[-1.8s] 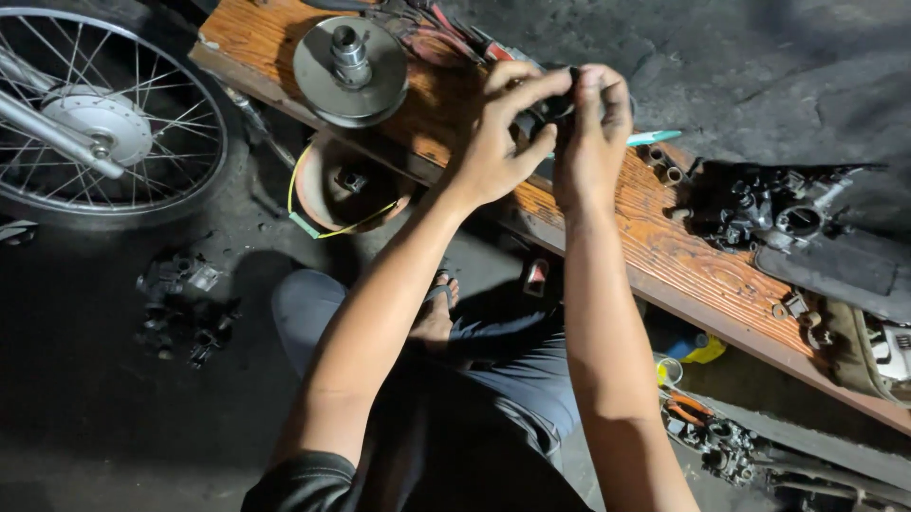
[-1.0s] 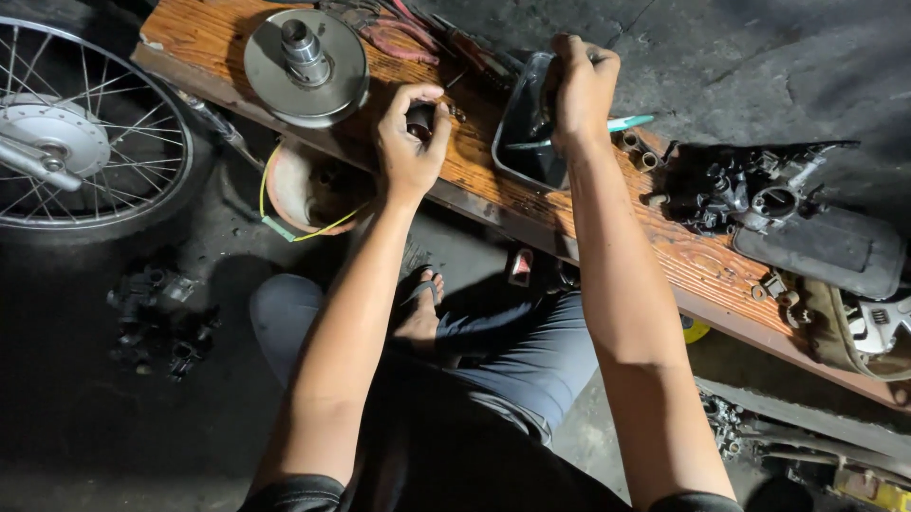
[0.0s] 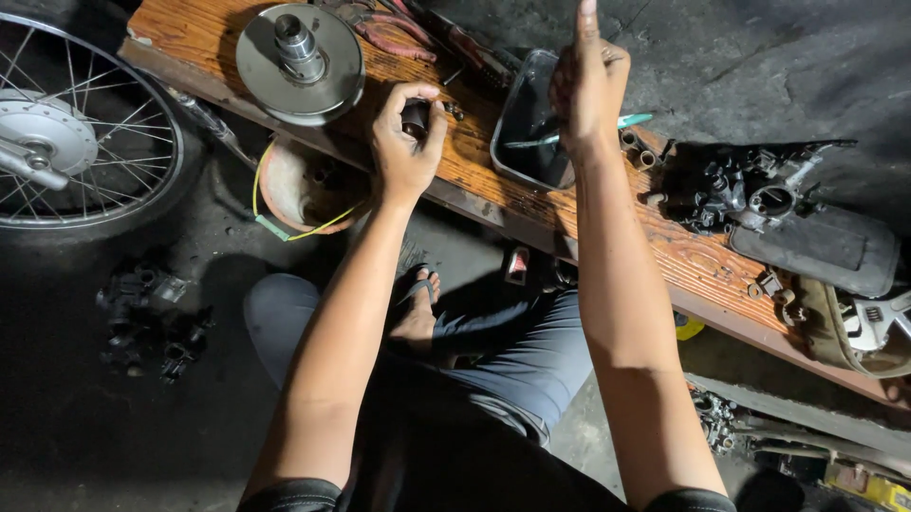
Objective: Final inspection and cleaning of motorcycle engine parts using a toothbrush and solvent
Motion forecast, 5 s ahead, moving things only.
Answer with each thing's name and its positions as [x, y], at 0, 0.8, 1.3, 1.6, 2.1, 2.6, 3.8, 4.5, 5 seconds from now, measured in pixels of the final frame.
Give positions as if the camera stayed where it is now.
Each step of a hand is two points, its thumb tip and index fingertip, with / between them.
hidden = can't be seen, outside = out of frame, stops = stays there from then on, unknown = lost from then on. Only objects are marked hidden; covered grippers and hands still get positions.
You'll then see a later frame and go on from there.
dark flanged metal sleeve: [414, 119] [413, 117] [409, 120] [392, 138] [369, 167] [334, 166] [293, 183] [399, 155] [415, 133]
dirty grey rag: [558, 94] [550, 79] [495, 68] [448, 106] [397, 143] [373, 146] [410, 167] [421, 153] [438, 129]
left hand: [438, 112]/[433, 92] [436, 111]/[433, 92] [434, 105]/[435, 84] [426, 122]/[419, 105] [375, 120]/[376, 112] [306, 92]/[309, 100] [235, 127]/[246, 130] [364, 101]/[385, 112] [423, 123]/[420, 99]
right hand: [595, 13]/[586, 83] [584, 26]/[584, 41] [508, 76]/[503, 15] [455, 92]/[464, 82] [418, 150]/[411, 101] [396, 200]/[393, 186] [493, 194]/[496, 181] [418, 170]/[409, 164] [439, 146]/[440, 137]

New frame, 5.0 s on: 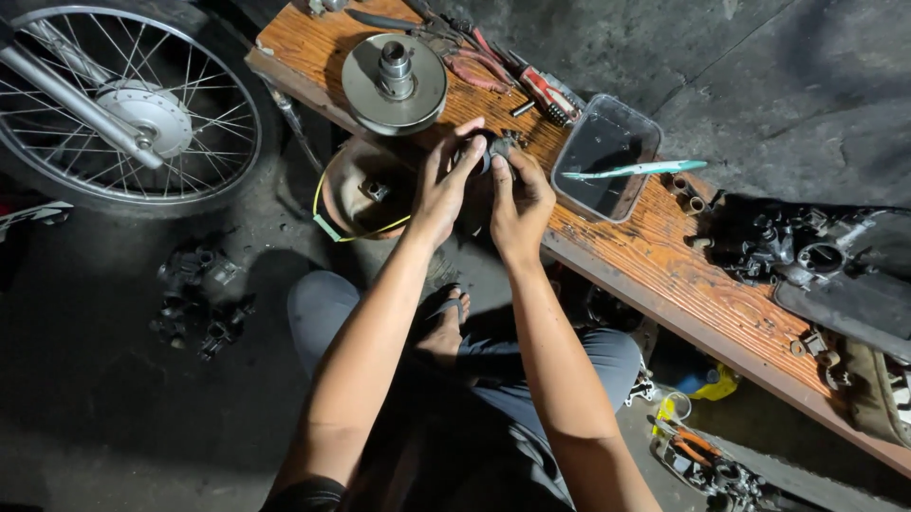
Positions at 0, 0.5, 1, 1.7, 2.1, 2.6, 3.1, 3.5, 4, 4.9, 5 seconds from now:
dark flanged metal sleeve: [477, 149] [479, 145] [476, 124] [469, 137] [472, 135] [464, 137] [464, 138] [461, 137] [468, 135] [487, 133] [487, 131]
dirty grey rag: [498, 148] [505, 158] [486, 189] [460, 202] [461, 204] [461, 199] [475, 197] [471, 196] [474, 182] [505, 179] [503, 176]
left hand: [486, 140]/[486, 120] [501, 162]/[480, 103] [495, 140]/[483, 95] [502, 160]/[494, 125] [498, 153]/[492, 121] [492, 155]/[485, 122] [488, 149]/[478, 116] [484, 152]/[477, 116] [467, 142]/[480, 116] [502, 167]/[492, 100] [504, 161]/[492, 98]
right hand: [497, 164]/[498, 156] [502, 160]/[505, 153] [496, 151]/[498, 138] [492, 145]/[493, 139] [495, 140]/[495, 132] [490, 138]/[489, 128] [489, 141]/[485, 122] [486, 138]/[480, 125] [483, 141]/[489, 127] [508, 127]/[504, 119] [505, 132]/[502, 117]

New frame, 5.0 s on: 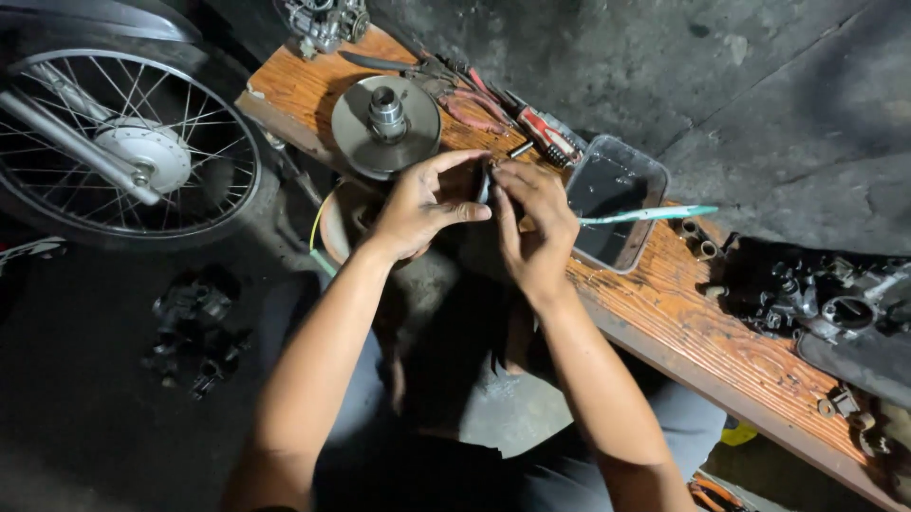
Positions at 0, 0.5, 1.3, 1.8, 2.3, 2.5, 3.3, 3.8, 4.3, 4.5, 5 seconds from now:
dark flanged metal sleeve: [481, 182] [481, 180] [483, 171] [482, 168] [479, 169] [474, 170] [471, 181] [476, 180] [473, 180] [476, 179] [483, 203]
dirty grey rag: [494, 235] [476, 246] [474, 239] [478, 240] [478, 238] [474, 239] [478, 241] [481, 240] [479, 241] [481, 240] [487, 244]
left hand: [498, 214]/[487, 147] [495, 212]/[484, 154] [488, 199]/[473, 146] [478, 192]/[468, 150] [471, 169]/[469, 149] [456, 169]/[457, 158] [451, 172]/[472, 147] [451, 181]/[471, 149] [447, 182]/[469, 149] [454, 184]/[472, 145] [468, 225]/[475, 161]
right hand: [496, 189]/[493, 175] [492, 189]/[489, 173] [476, 199]/[477, 187] [482, 201]/[482, 190] [476, 204]/[476, 194] [474, 205]/[474, 199] [483, 200]/[490, 207] [493, 196]/[499, 196] [488, 195]/[489, 193] [496, 188]/[496, 184] [508, 188]/[509, 177]

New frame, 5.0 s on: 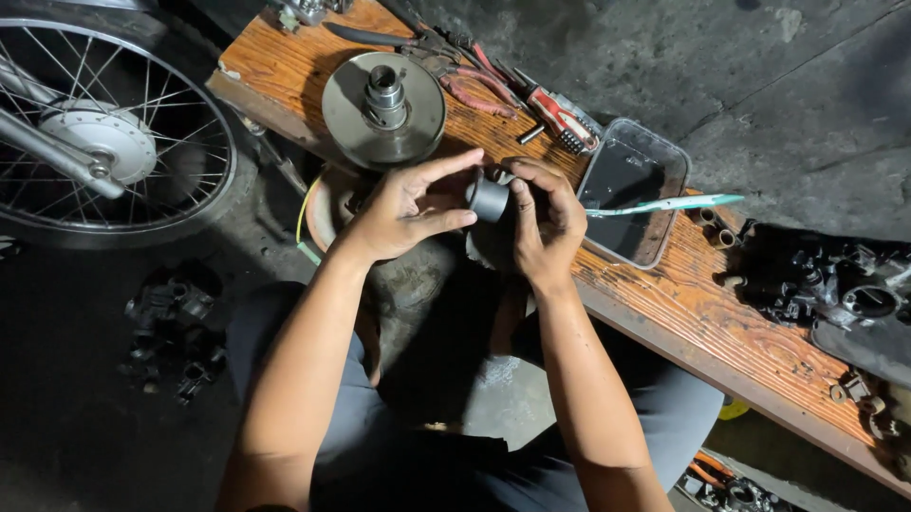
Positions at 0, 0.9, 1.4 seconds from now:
dark flanged metal sleeve: [487, 198] [475, 174] [479, 180]
left hand: [472, 222]/[476, 151] [465, 200]/[452, 132] [478, 211]/[465, 126]
right hand: [513, 180]/[514, 168] [487, 197]/[500, 181] [466, 211]/[478, 199]

